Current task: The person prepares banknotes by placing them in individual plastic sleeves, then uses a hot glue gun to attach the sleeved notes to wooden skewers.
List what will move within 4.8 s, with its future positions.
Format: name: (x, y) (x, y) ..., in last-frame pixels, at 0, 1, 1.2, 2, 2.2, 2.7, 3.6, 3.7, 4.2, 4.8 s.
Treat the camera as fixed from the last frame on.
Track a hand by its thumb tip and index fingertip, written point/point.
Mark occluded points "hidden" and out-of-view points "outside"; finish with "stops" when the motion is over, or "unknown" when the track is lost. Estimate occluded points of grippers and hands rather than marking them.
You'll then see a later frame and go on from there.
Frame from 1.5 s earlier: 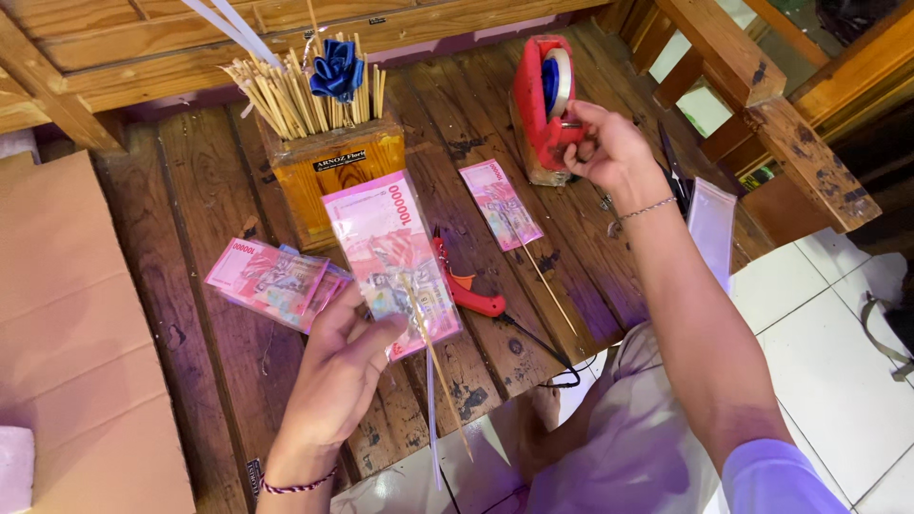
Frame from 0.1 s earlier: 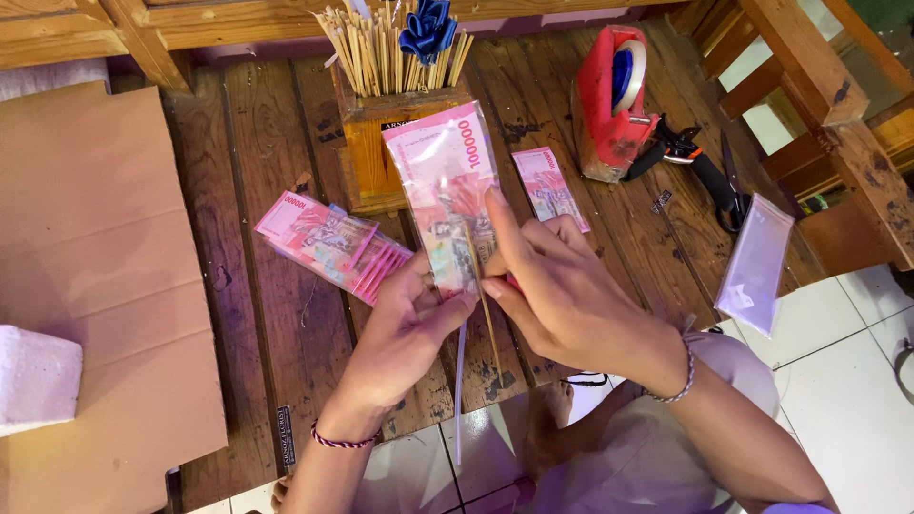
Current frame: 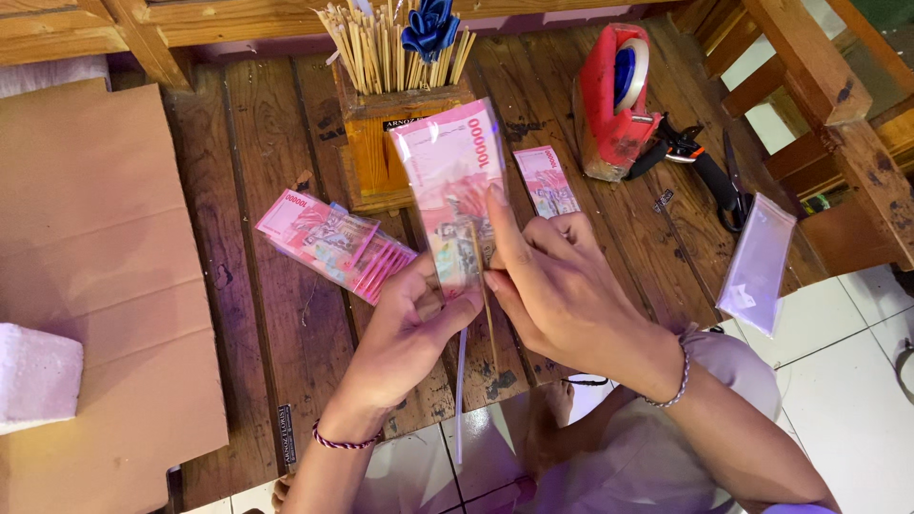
left hand: (484, 297)/(491, 253) (452, 293)/(468, 243) (450, 294)/(466, 242) (456, 290)/(468, 243) (463, 290)/(475, 242) (466, 287)/(480, 241) (457, 277)/(475, 241) (456, 281)/(470, 242) (473, 291)/(485, 256) (463, 295)/(473, 245)
right hand: (490, 271)/(490, 200) (668, 97)/(670, 113) (650, 105)/(644, 119) (639, 125)/(650, 147) (645, 136)/(653, 157) (503, 283)/(496, 207) (632, 115)/(626, 97) (677, 80)/(680, 83) (637, 112)/(635, 106) (645, 140)/(658, 158)

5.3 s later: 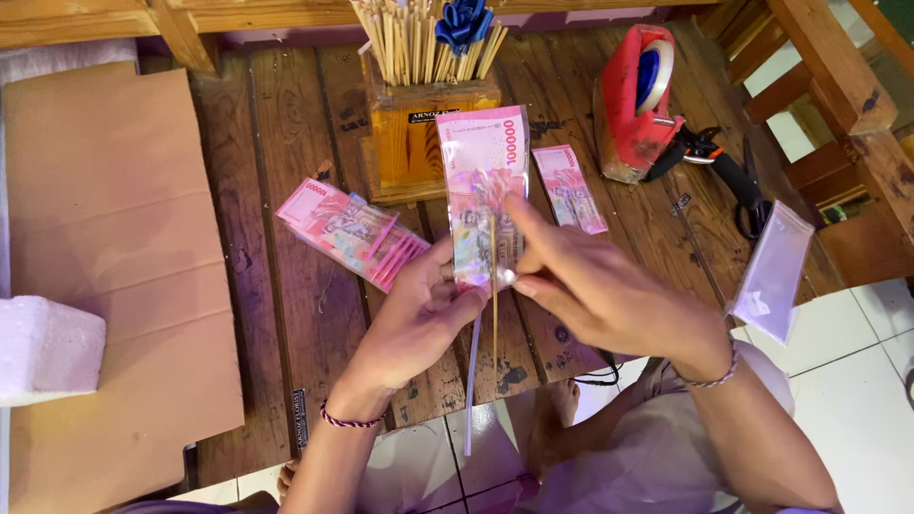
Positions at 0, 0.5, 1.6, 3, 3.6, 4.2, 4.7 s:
sleeved pink banknote on a skewer: (486, 197) (500, 191) (494, 200) (500, 211) (518, 200) (573, 187) (568, 187)
sleeved pink banknote: (336, 224) (336, 224) (336, 224) (336, 224) (336, 224) (331, 224) (265, 210)
red hot glue gun: (550, 278) (550, 278) (550, 278) (550, 278) (550, 278) (550, 278) (495, 266)
left hand: (490, 299)/(506, 240) (501, 288)/(518, 245) (480, 274)/(493, 228) (503, 290)/(517, 248) (496, 276)/(504, 227) (355, 239)/(281, 230) (281, 216)/(197, 189)
right hand: (519, 294)/(514, 216) (499, 276)/(486, 213) (665, 123)/(665, 121) (518, 276)/(518, 184) (543, 236)/(541, 227) (585, 198)/(593, 175) (525, 309)/(526, 268)

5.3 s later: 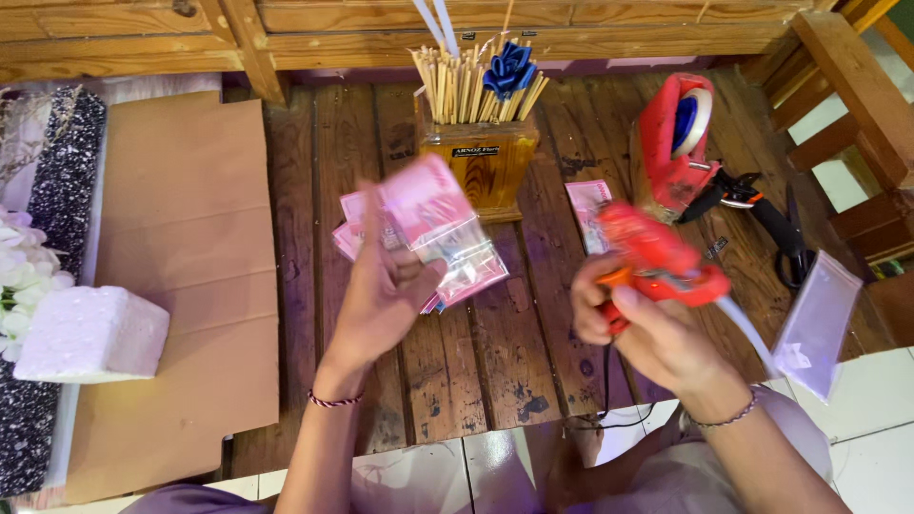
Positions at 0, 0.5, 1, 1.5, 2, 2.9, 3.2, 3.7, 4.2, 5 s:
sleeved pink banknote: (443, 231) (463, 233) (466, 236) (449, 226) (433, 216) (409, 214) (410, 213) (408, 212) (406, 215) (395, 219)
red hot glue gun: (657, 260) (563, 299) (554, 293) (553, 302) (553, 302) (529, 306) stops
wooden skewer: hidden hidden hidden hidden hidden hidden hidden (529, 94) (547, 58) hidden
left hand: (439, 275)/(366, 187) (461, 286)/(469, 251) (465, 286)/(478, 248) (449, 276)/(459, 238) (441, 268)/(447, 231) (414, 264)/(392, 202) (417, 255)/(405, 207) (419, 255)/(407, 206) (419, 255)/(406, 200) (417, 257)/(406, 208)
right hand: (612, 290)/(582, 278) (558, 331)/(547, 313) (556, 322)/(551, 328) (552, 321)/(551, 324) (553, 327)/(553, 338) (566, 194)/(564, 172) (542, 84)/(544, 75) (537, 76)/(529, 68) outside/(583, 3) (439, 77)/(444, 73)

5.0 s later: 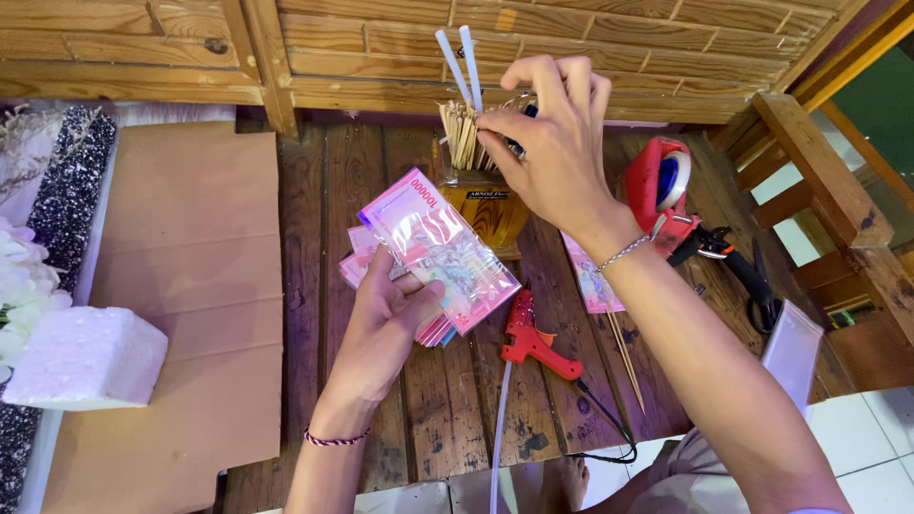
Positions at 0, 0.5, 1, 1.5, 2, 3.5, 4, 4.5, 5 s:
sleeved pink banknote: (440, 251) (439, 251) (436, 251) (452, 251) (452, 252) (503, 276) (509, 277) (523, 281) (528, 284)
wooden skewer: hidden hidden (645, 80) (607, 274) (511, 313) (548, 363) stops
left hand: (444, 288)/(434, 242) (442, 286)/(433, 242) (441, 290)/(429, 240) (454, 291)/(440, 240) (453, 291)/(430, 230) (516, 328)/(505, 264) (519, 328)/(507, 264) (526, 324)/(525, 264) (535, 328)/(541, 280)
right hand: (475, 128)/(481, 126) (474, 128)/(485, 128) (818, 7)/(781, 27) (597, 294)/(594, 271) (548, 364)/(529, 360) (677, 208)/(677, 206) (675, 228)/(672, 233) (615, 285)/(602, 283) (538, 313)/(550, 259)

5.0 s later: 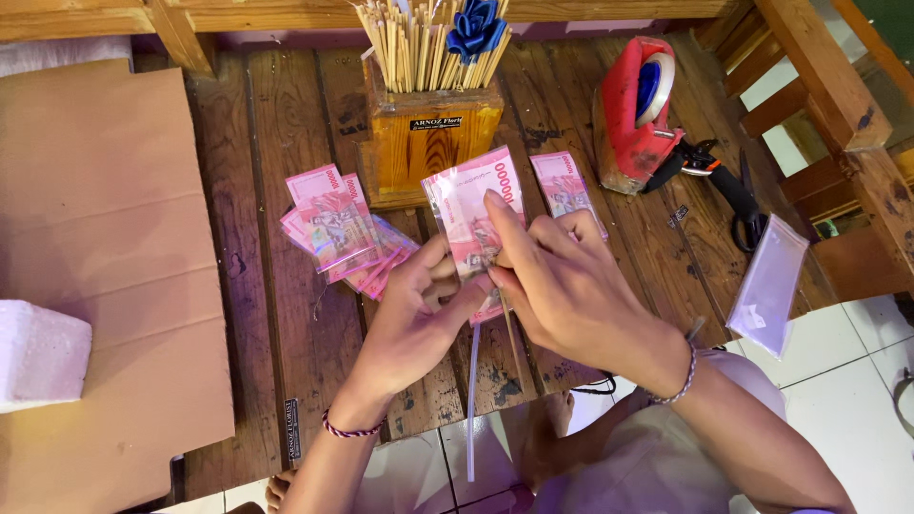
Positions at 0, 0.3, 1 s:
left hand: (492, 283)/(496, 227) (478, 272)/(487, 231) (470, 269)/(483, 256)
right hand: (496, 265)/(499, 202) (483, 268)/(531, 174) (660, 125)/(657, 119)

